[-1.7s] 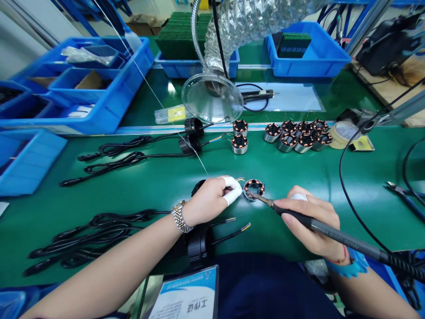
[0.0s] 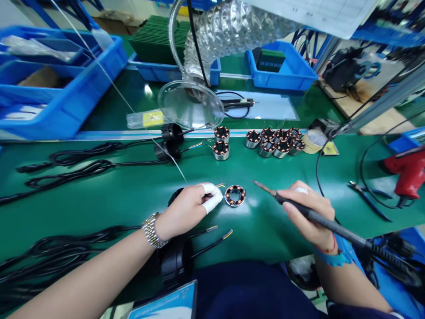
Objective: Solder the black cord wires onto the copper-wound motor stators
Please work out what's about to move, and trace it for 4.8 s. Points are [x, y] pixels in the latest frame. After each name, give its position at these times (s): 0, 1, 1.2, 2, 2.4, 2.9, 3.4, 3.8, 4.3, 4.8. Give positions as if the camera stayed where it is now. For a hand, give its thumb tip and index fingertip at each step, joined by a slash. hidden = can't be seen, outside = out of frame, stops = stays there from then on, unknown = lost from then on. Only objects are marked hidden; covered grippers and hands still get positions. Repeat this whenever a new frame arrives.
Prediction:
soldering iron: [317, 219] [258, 207] [248, 206] [271, 191] [272, 195] [261, 212] [256, 209] [258, 213] [255, 197] [255, 195]
copper-wound motor stator: [234, 196] [236, 197] [235, 196] [252, 218] [251, 221] [246, 200] [244, 202] [247, 203] [250, 204] [250, 205]
black cord with round housing: [178, 198] [187, 203] [186, 198] [177, 216] [177, 216] [177, 192] [184, 193] stops
thin silver solder wire: [174, 160] [151, 143] [161, 158] [167, 155] [167, 155] [173, 158] [176, 156] [181, 157] [188, 155] [189, 155]
left hand: [221, 198]/[220, 205] [196, 177]/[200, 164] [208, 194]/[213, 181] [205, 202]/[205, 207] [204, 203]/[205, 206] [207, 205]/[214, 201] [214, 200]/[215, 206] [218, 203]/[215, 210] [231, 198]/[232, 197] [230, 198]/[233, 199]
right hand: [288, 205]/[281, 193] [243, 209]/[239, 196] [238, 209]/[233, 200] [249, 191]/[249, 188] [251, 192]/[249, 189] [252, 213]/[246, 210] [245, 206]/[239, 198] [247, 209]/[241, 203] [246, 196]/[241, 187] [241, 196]/[240, 183]

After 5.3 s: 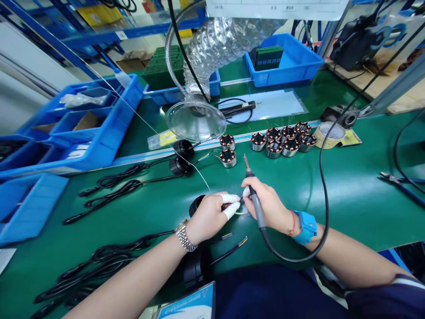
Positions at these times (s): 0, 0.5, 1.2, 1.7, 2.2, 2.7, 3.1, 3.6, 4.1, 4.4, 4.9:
soldering iron: [256, 202] [259, 211] [261, 211] [262, 206] [265, 205] [263, 205] [265, 221] [263, 228] [265, 228] [267, 229] [265, 232]
thin silver solder wire: [197, 169] [191, 171] [198, 168] [196, 173] [195, 172] [195, 172] [193, 172] [201, 173] [201, 177] stops
left hand: [239, 205]/[243, 204] [233, 210]/[232, 214] [243, 206]/[245, 206] [240, 206]/[241, 210] [240, 207]/[244, 205] [240, 207]/[244, 205] [233, 212]/[238, 209] [238, 223]/[238, 226] [237, 226]/[238, 228] [237, 228]/[241, 229] [236, 228]/[239, 234]
right hand: [248, 198]/[242, 188] [249, 212]/[243, 203] [252, 206]/[245, 199] [249, 205]/[244, 192] [249, 205]/[247, 191] [248, 203]/[244, 190] [252, 216]/[247, 204] [255, 224]/[247, 219] [256, 225]/[249, 222] [253, 227]/[247, 220] [252, 227]/[247, 222]

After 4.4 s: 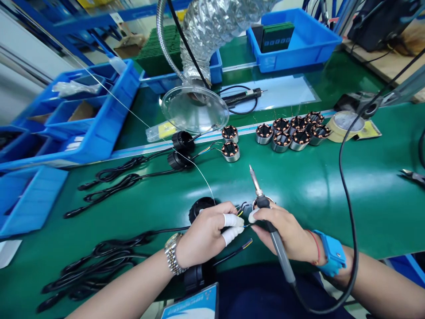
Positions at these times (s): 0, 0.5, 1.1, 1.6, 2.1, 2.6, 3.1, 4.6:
soldering iron: [274, 232] [272, 236] [274, 232] [274, 222] [273, 222] [271, 221] [270, 218] [255, 192]
copper-wound motor stator: [260, 207] [264, 206] [259, 207] [260, 201] [260, 203] [260, 208] [259, 208] [242, 180]
black cord with round housing: [201, 208] [202, 210] [200, 208] [198, 207] [197, 205] [198, 205] [197, 205] [184, 181]
thin silver solder wire: [202, 175] [204, 175] [195, 171] [184, 169] [193, 171] [195, 170] [196, 169] outside
left hand: [241, 229]/[245, 230] [240, 229]/[243, 236] [234, 229]/[243, 222] [234, 212]/[239, 210] [240, 215]/[243, 215] [243, 217]/[248, 212] [242, 216]/[247, 214] [66, 211]/[78, 201]
right hand: [259, 229]/[252, 222] [257, 229]/[252, 225] [259, 224]/[253, 218] [263, 215]/[255, 207] [259, 217]/[253, 206] [256, 216]/[251, 205] [256, 215]/[252, 204] [248, 191]/[238, 184]

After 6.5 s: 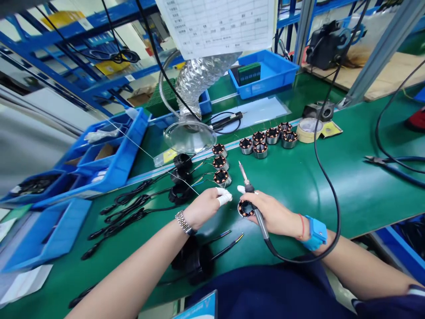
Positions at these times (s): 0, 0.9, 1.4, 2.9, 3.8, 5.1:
soldering iron: [256, 210] [257, 211] [256, 211] [250, 219] [241, 219] [242, 216]
copper-wound motor stator: [246, 208] [246, 207] [246, 207] [234, 209] [228, 209] [230, 210]
black cord with round housing: [185, 254] [185, 254] [197, 251] [196, 235] [196, 241] [196, 237]
thin silver solder wire: [185, 181] [184, 187] [184, 195] [172, 185] [167, 194] [170, 192]
left hand: [235, 197]/[227, 206] [235, 206]/[231, 211] [240, 218]/[232, 227] [212, 227]/[215, 220] [215, 227]/[221, 227] [213, 225]/[218, 230]
right hand: [251, 216]/[241, 202] [250, 217]/[241, 201] [248, 216]/[241, 200] [235, 221]/[231, 206] [219, 224]/[225, 204] [223, 216]/[221, 200]

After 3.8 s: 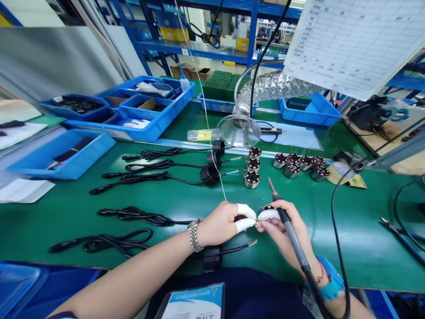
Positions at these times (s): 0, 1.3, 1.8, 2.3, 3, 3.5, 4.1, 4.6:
soldering iron: [288, 226] [288, 224] [282, 224] [283, 221] [286, 229] [286, 224] [277, 214] [326, 231]
black cord with round housing: [214, 227] [216, 222] [216, 222] [215, 221] [228, 218] stops
thin silver solder wire: [218, 174] [222, 173] [222, 173] [221, 174] [220, 169] [224, 167] [225, 171] [225, 172]
left hand: [255, 223]/[257, 225] [253, 220]/[254, 226] [253, 219]/[250, 226] [251, 214]/[247, 224] [251, 205]/[247, 211] [253, 203]/[249, 208] [254, 208]/[250, 213] [254, 207]/[250, 213]
right hand: [263, 221]/[272, 206] [265, 216]/[269, 202] [262, 220]/[263, 205] [258, 215]/[264, 202] [267, 223]/[270, 212] [273, 228]/[273, 208] [265, 208]/[263, 199] [296, 222]/[290, 214]

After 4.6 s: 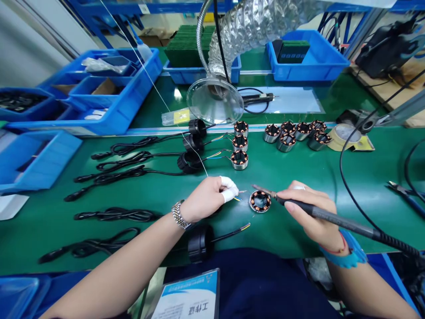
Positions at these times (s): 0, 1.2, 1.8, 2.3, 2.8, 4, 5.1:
soldering iron: [322, 214] [314, 208] [314, 207] [313, 208] [315, 207] [317, 206] [313, 209]
right hand: [287, 205]/[278, 197] [280, 203]/[272, 199] [281, 202]/[273, 197] [280, 202]/[272, 198] [282, 201]/[274, 197] [287, 202]/[279, 196] [280, 198]/[274, 186]

